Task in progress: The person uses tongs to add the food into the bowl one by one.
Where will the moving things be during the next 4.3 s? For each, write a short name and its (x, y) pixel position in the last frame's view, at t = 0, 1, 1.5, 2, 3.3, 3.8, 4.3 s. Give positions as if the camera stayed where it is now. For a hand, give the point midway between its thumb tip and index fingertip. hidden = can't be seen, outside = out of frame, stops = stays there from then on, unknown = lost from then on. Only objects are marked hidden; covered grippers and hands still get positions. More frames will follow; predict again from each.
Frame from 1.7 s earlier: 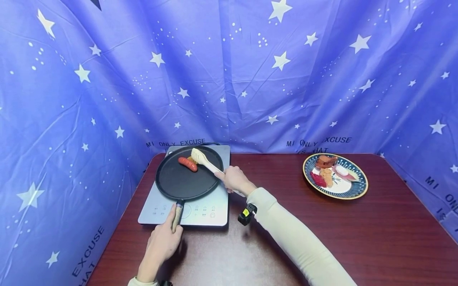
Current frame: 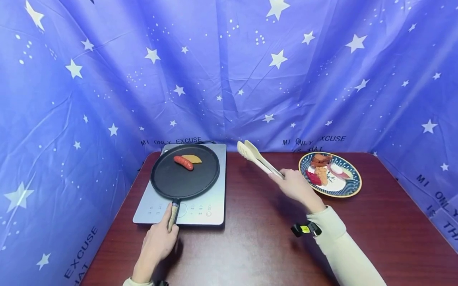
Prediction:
cream kitchen tongs: (263, 163) (314, 173) (333, 177) (337, 183) (340, 186) stops
right hand: (281, 179) (333, 194) (351, 197) (355, 199) (358, 204) (354, 201) (351, 200)

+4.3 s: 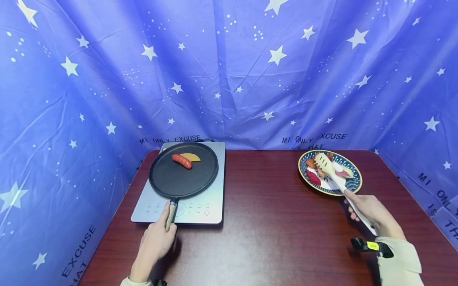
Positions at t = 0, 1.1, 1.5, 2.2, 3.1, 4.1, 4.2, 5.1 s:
cream kitchen tongs: (341, 186) (341, 184) (335, 185) (317, 185) (291, 179) (261, 177) (258, 177) (231, 181)
golden fried chicken piece: (320, 168) (318, 163) (312, 163) (292, 165) (268, 162) (236, 161) (234, 161) (206, 170)
right hand: (351, 199) (350, 195) (344, 195) (326, 196) (302, 192) (272, 188) (269, 189) (242, 193)

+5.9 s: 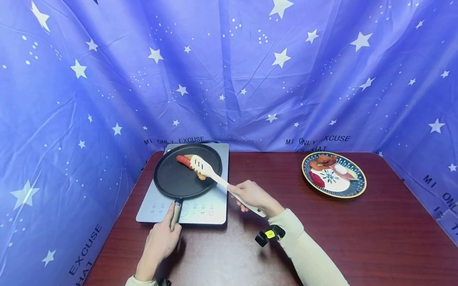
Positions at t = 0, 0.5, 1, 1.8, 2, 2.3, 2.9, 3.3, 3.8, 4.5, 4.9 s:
cream kitchen tongs: (223, 183) (218, 183) (212, 184) (202, 180) (201, 180) (199, 180) (196, 179) (194, 177) (191, 175) (188, 171) (187, 171)
golden fried chicken piece: (200, 173) (199, 176) (196, 175) (191, 172) (190, 172) (189, 172) (186, 172) (184, 171) (182, 169) (180, 167) (179, 166)
right hand: (235, 195) (233, 196) (231, 197) (224, 193) (222, 193) (220, 192) (216, 191) (214, 189) (210, 185) (207, 182) (206, 181)

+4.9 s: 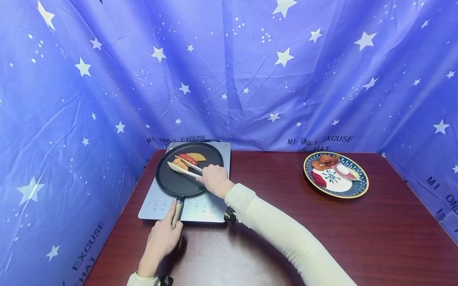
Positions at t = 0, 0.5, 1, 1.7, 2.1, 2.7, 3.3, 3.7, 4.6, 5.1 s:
cream kitchen tongs: (189, 169) (188, 168) (190, 163) (248, 167) (284, 169) (327, 178) (339, 184) stops
right hand: (208, 180) (206, 177) (211, 171) (269, 184) (307, 188) (346, 191) (357, 202) (357, 201) (361, 203) (358, 201)

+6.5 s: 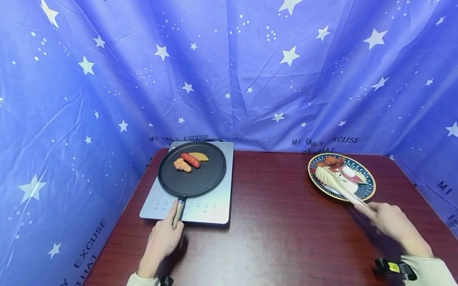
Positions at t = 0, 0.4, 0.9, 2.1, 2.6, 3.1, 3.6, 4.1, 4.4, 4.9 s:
cream kitchen tongs: (346, 191) (345, 192) (353, 200) (352, 193) (350, 192) (330, 183) (305, 182) (278, 179) (266, 178) (251, 175)
dark red meat slice: (319, 174) (319, 174) (321, 174) (324, 165) (322, 161) (298, 155) (269, 155) (243, 157) (232, 157) (219, 158)
right hand: (367, 211) (367, 214) (363, 212) (361, 205) (358, 202) (340, 195) (314, 193) (289, 190) (276, 188) (261, 185)

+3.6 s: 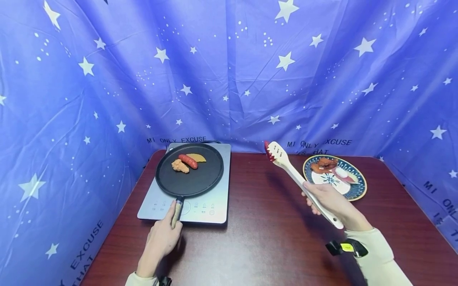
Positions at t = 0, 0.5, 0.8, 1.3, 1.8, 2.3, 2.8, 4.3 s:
cream kitchen tongs: (301, 181) (275, 179) (263, 178) (249, 175) (243, 173) (235, 170) (227, 164) (212, 165)
dark red meat slice: (269, 151) (245, 153) (233, 155) (220, 155) (216, 155) (214, 155) (214, 155) (201, 157)
right hand: (309, 192) (285, 189) (273, 188) (258, 185) (252, 182) (245, 181) (241, 176) (227, 177)

